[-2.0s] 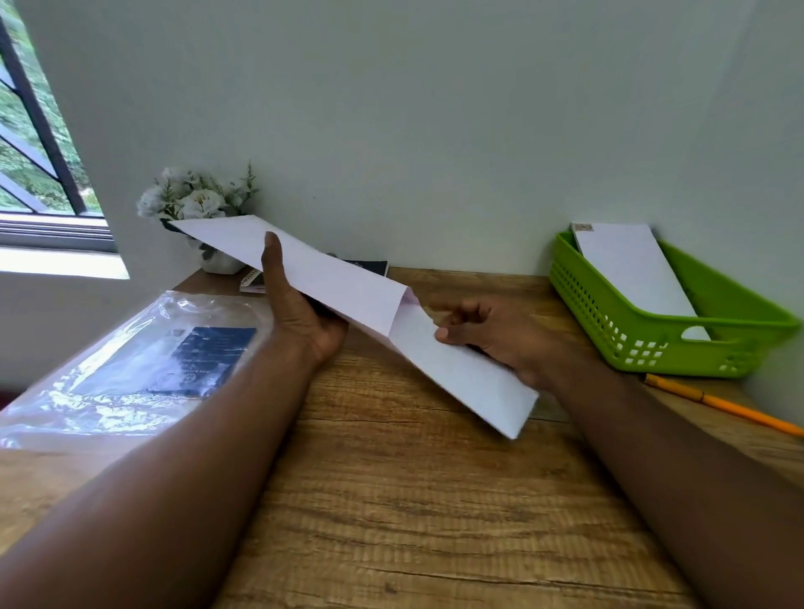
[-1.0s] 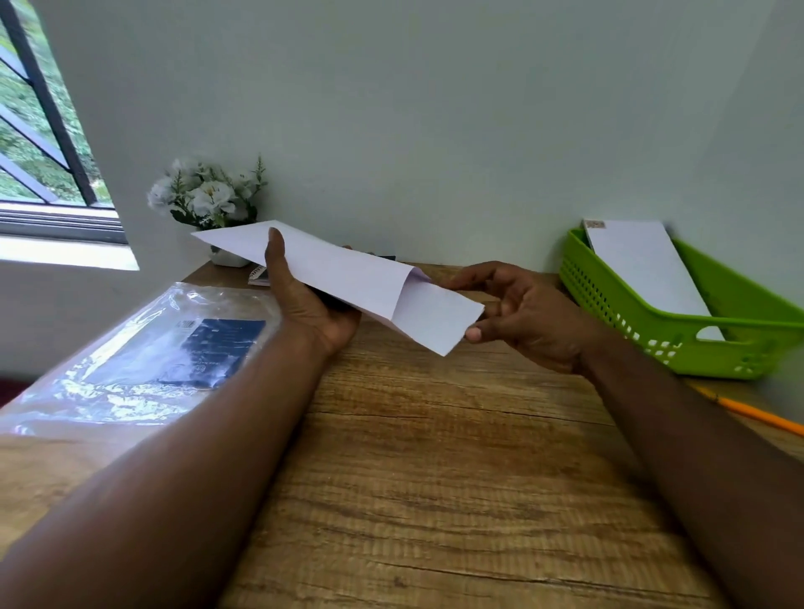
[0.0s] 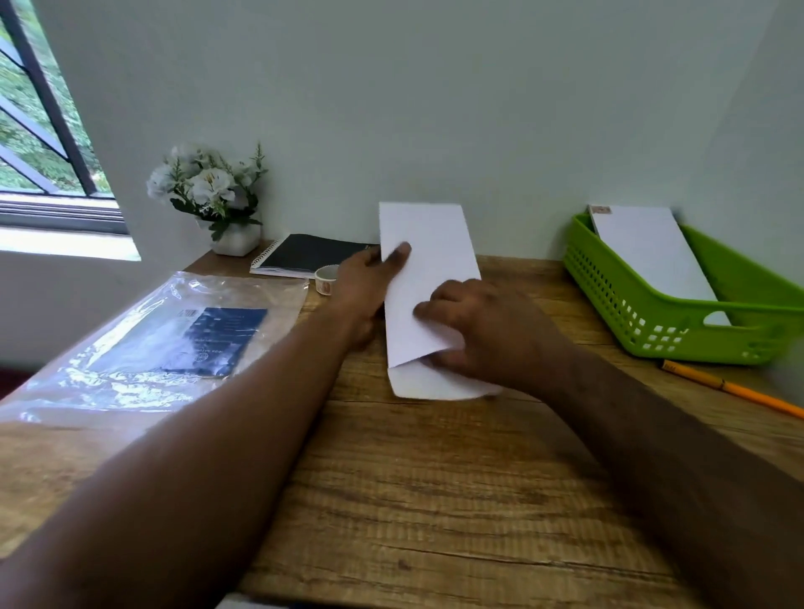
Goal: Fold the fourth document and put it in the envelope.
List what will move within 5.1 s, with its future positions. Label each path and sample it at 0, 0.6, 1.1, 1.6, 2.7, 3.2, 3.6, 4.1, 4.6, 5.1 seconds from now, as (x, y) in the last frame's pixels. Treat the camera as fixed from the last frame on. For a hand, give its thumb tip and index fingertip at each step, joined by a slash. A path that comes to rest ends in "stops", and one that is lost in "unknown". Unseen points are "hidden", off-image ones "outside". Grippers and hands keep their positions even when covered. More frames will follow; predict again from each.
white envelope: (431, 295) (435, 318) (433, 314) (438, 318) (449, 316) (455, 311) (443, 245) (453, 345) (449, 352) (447, 350)
left hand: (410, 244)/(404, 255) (428, 374)/(423, 360) (417, 375)/(417, 359) (406, 371)/(408, 366) (445, 359)/(449, 354) (454, 362)/(463, 348) (378, 235)/(382, 205) (372, 323)/(355, 297) (460, 342)/(446, 307) (461, 349)/(440, 317)
right hand: (423, 352)/(415, 306) (432, 366)/(426, 355) (426, 372)/(420, 368) (460, 374)/(452, 376) (474, 375)/(469, 363) (469, 352)/(470, 355) (512, 228)/(525, 200) (480, 330)/(469, 312) (459, 336)/(449, 311) (456, 347)/(446, 308)

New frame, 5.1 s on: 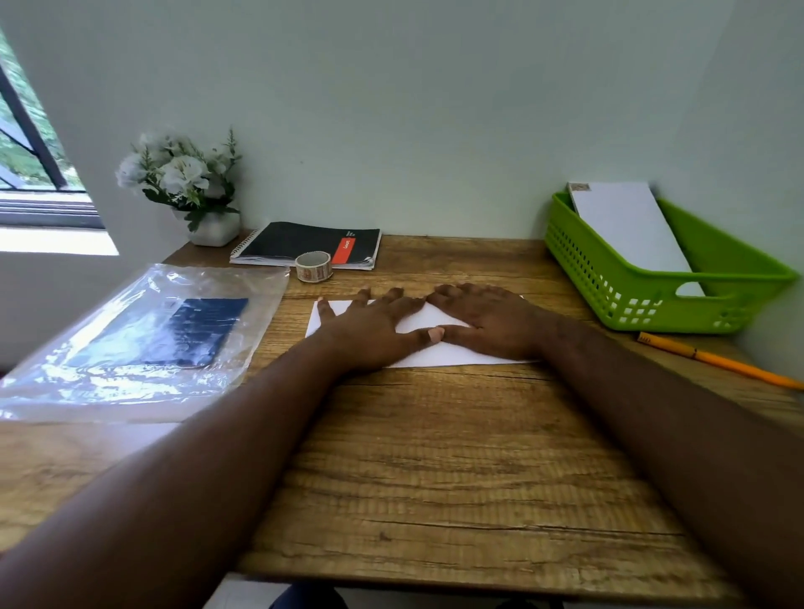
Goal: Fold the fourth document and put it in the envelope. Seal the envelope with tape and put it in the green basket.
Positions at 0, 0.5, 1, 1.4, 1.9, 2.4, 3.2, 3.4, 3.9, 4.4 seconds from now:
white envelope: (421, 329) (421, 328) (421, 328) (421, 328) (421, 328) (421, 328) (421, 328) (409, 334) (392, 334) (392, 334)
roll of stamp-patterned tape: (313, 266) (321, 261) (422, 263) (441, 264) (434, 270) (407, 273) (324, 273) stops
small piece of stamp-patterned tape: hidden hidden hidden hidden hidden (446, 264) (489, 284) (501, 287) (500, 303) (499, 306)
left hand: (442, 330)/(422, 300) (323, 275)/(323, 259) (409, 267)/(412, 267) (429, 284)/(431, 277) (433, 296)/(440, 275) (410, 277)/(413, 266) (428, 317)/(462, 290) (437, 331)/(470, 323) (494, 320)/(482, 308) (492, 321)/(495, 294)
right hand: (437, 328)/(428, 291) (426, 330)/(423, 298) (436, 287)/(445, 227) (439, 273)/(444, 240) (440, 277)/(440, 255) (447, 259)/(447, 249) (490, 291)/(483, 273) (505, 293)/(496, 276) (498, 304)/(492, 294) (500, 304)/(491, 295)

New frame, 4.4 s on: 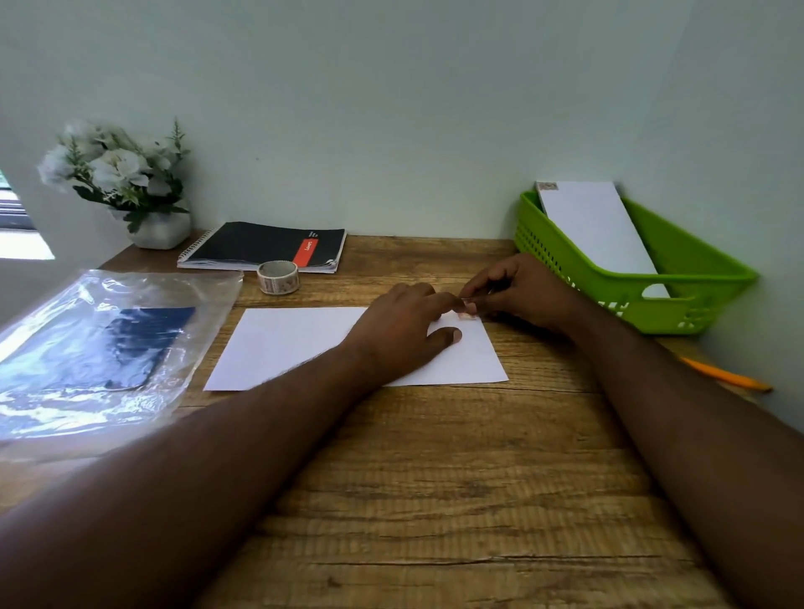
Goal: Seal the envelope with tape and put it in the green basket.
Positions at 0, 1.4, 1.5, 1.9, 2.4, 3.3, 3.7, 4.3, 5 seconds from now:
left hand: (459, 327)/(461, 298) (458, 327)/(471, 311) (458, 329)/(471, 312) (458, 329)/(471, 312) (457, 326)/(468, 310) (454, 325)/(441, 293) (456, 326)/(441, 293) (456, 322)/(432, 273) (456, 320)/(430, 263)
right hand: (467, 308)/(458, 298) (464, 305)/(456, 299) (464, 303)/(455, 298) (464, 303)/(458, 301) (452, 297)/(463, 299) (453, 313)/(466, 302) (460, 289)/(470, 293) (456, 305)/(459, 295) (460, 293)/(457, 292)

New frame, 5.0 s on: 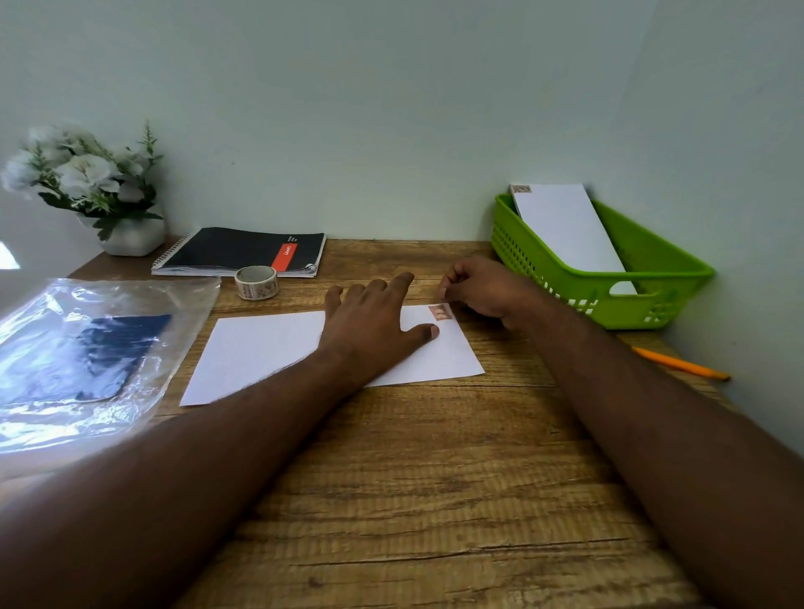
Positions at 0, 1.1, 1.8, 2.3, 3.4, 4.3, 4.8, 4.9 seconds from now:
white envelope: (329, 349) (389, 220) (592, 161) (593, 231) (573, 228) stops
roll of stamp-patterned tape: (256, 283) (256, 283) (256, 283) (256, 283) (256, 283) (267, 282) (663, 360) (726, 387)
small piece of stamp-patterned tape: (441, 311) (452, 84) (529, 61) hidden (529, 187) stops
left hand: (435, 321)/(408, 266) (389, 121)/(386, 131) (537, 139)/(558, 115) (572, 193)/(574, 196) (470, 277)/(460, 223) (222, 296)/(211, 247) (588, 361)/(583, 310) (653, 374)/(649, 322)
right hand: (439, 294)/(436, 293) (498, 195)/(508, 159) (643, 209)/(653, 187) (650, 226)/(650, 239) (586, 177)/(581, 201) (252, 292)/(268, 242) (621, 375)/(672, 299) (687, 402)/(737, 327)

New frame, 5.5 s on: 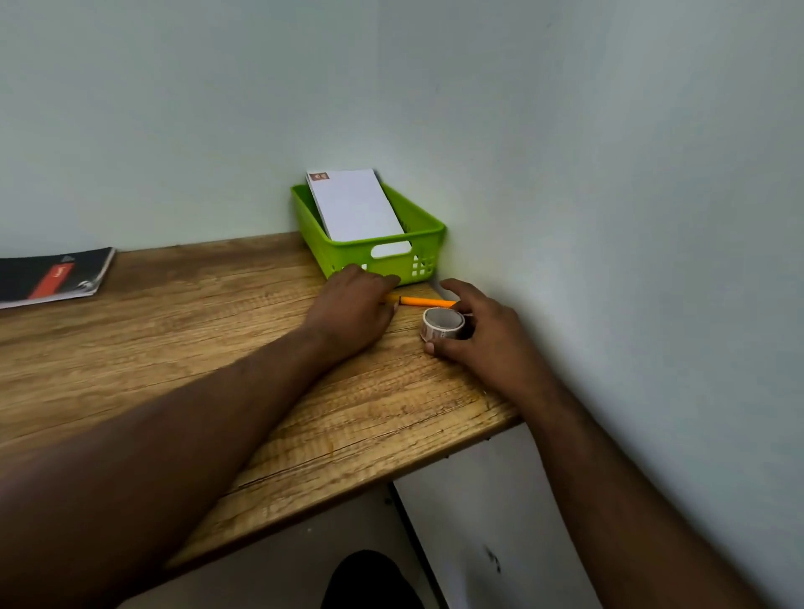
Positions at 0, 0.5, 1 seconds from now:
left hand: (395, 303)/(397, 280) (396, 308)/(397, 300) (396, 309)/(399, 304)

